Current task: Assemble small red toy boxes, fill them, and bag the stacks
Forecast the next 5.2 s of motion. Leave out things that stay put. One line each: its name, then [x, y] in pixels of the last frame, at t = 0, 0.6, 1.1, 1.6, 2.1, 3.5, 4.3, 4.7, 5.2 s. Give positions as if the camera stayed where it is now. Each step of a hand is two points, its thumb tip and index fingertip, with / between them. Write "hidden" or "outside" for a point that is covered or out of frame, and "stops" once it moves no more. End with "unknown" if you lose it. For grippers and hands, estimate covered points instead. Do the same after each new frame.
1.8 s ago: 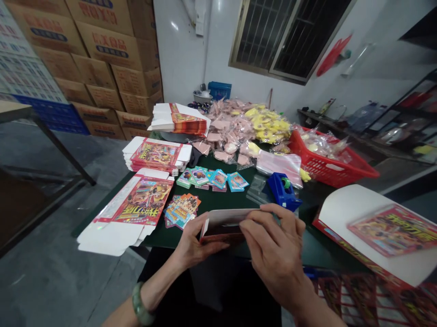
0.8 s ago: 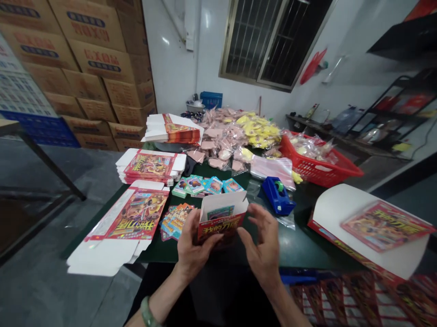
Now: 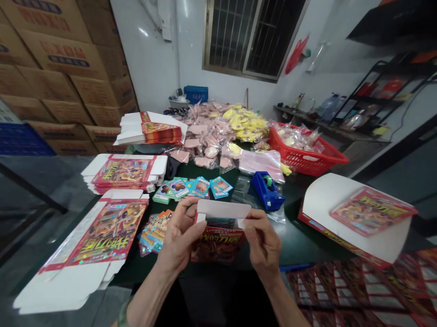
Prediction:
small red toy box: [220, 236] [220, 244] [220, 247] [223, 244] [217, 231] [220, 231] [222, 227] [222, 224] [221, 224]
left hand: [207, 222]/[199, 201] [198, 243]/[202, 235] [205, 237]/[207, 237] [206, 254]/[204, 246] [213, 237]/[211, 231] [218, 237]/[217, 231] [218, 239]/[217, 228] [211, 238]/[235, 233] [216, 239]/[226, 214]
right hand: [250, 229]/[246, 226] [247, 257]/[246, 240] [247, 249]/[238, 246] [240, 259]/[238, 248] [289, 198]/[286, 199] [282, 210]/[280, 213] [232, 234]/[254, 209] [230, 231]/[249, 209] [223, 237]/[241, 212]

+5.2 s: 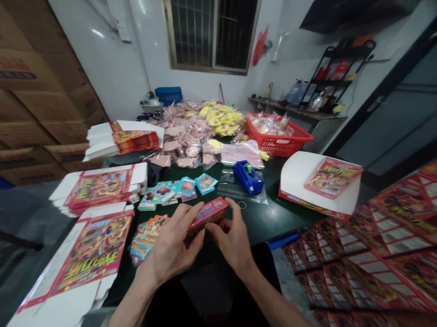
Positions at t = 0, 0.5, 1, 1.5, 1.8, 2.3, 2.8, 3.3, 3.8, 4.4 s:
small red toy box: [208, 218] [259, 188] [295, 167] [291, 169] [295, 173] stops
small red toy box: [89, 254] [89, 254] [89, 254] [89, 254] [89, 254] [89, 254] [89, 254] [82, 270] [91, 270] [110, 261]
small red toy box: [333, 177] [333, 177] [329, 174] [325, 175] [325, 175] hidden hidden hidden hidden hidden
red and white display tray: [319, 187] [313, 182] [305, 188] stops
right hand: [206, 228]/[221, 202] [315, 194]/[322, 183] [339, 171]/[333, 159] [332, 173]/[334, 159] [334, 173]/[339, 157] [186, 218]/[183, 222] [142, 233]/[146, 213] [77, 299]/[78, 260] [73, 248]/[82, 224] [101, 215]/[129, 212]

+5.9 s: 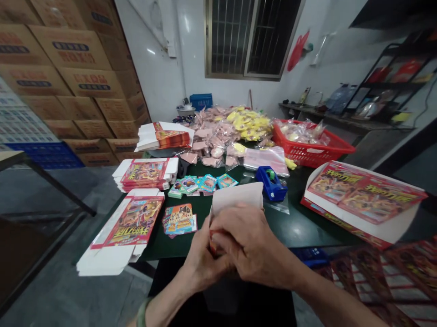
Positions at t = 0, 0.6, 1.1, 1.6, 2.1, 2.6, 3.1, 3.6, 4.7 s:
small red toy box: [236, 204] [229, 203] [227, 206] [230, 206] [230, 208] [233, 210] [234, 211] [239, 213] [239, 209]
left hand: [237, 243]/[224, 210] [227, 211]/[223, 197] [219, 204]/[212, 189] [215, 194]/[211, 185] [214, 201]/[224, 200] [226, 204]/[233, 202] [225, 208]/[229, 201] [226, 212]/[238, 208] [226, 210]/[241, 203]
right hand: [216, 228]/[214, 236] [240, 202]/[250, 197] [245, 208]/[240, 196] [250, 196]/[247, 189] [251, 199]/[249, 200] [253, 202]/[247, 199] [250, 209]/[247, 199] [257, 210]/[251, 205] [257, 209]/[253, 204]

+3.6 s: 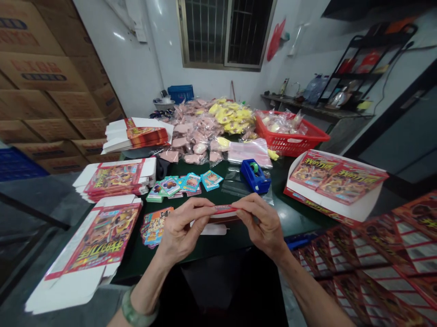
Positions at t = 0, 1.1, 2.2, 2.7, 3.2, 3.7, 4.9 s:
small red toy box: [220, 217] [220, 212] [211, 208] [212, 209] [210, 212] [212, 212] [201, 265]
left hand: [206, 218]/[219, 213] [206, 216]/[221, 207] [205, 205]/[199, 192] [205, 205]/[199, 194] [205, 208]/[199, 195] [207, 210]/[216, 200] [194, 277]/[196, 270]
right hand: [240, 211]/[232, 207] [240, 209]/[235, 206] [265, 170]/[265, 171] [269, 181]/[269, 181] [221, 208]/[234, 190] [217, 203]/[235, 191] [225, 207]/[214, 198]

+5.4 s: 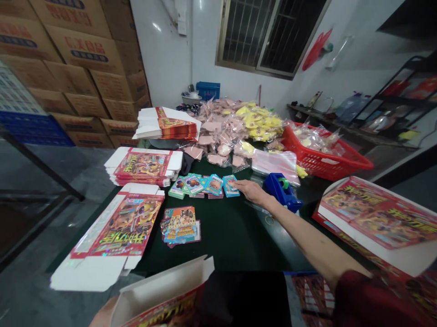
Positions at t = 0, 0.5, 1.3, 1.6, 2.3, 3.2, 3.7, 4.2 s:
small red toy box: [160, 309] outside outside outside outside [192, 261] [227, 242] hidden
small blue picture card: [231, 185] [212, 194] [195, 203] hidden hidden hidden hidden [244, 227]
large orange picture card: [181, 225] [181, 225] [181, 225] [178, 224] [173, 230] [228, 223] hidden hidden
right hand: [241, 189]/[230, 186] [222, 202]/[214, 198] [190, 226]/[188, 215] [184, 245]/[180, 223] [177, 250]/[184, 234] [230, 247]/[227, 249] [250, 224]/[245, 222] [260, 233]/[256, 224]

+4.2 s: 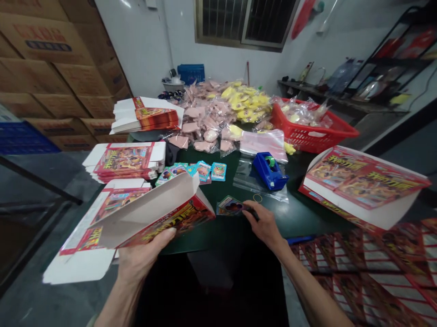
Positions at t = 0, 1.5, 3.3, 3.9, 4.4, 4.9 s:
small red toy box: hidden [217, 227] hidden hidden [202, 212] [210, 215]
bagged pink and white toy: [210, 135] [210, 135] [210, 135] [234, 140] [240, 193] [236, 166]
right hand: [246, 211]/[241, 203] [258, 217]/[233, 214] [198, 152]/[198, 142] [242, 132]/[239, 132] [252, 185]/[252, 178] [252, 184]/[266, 172]

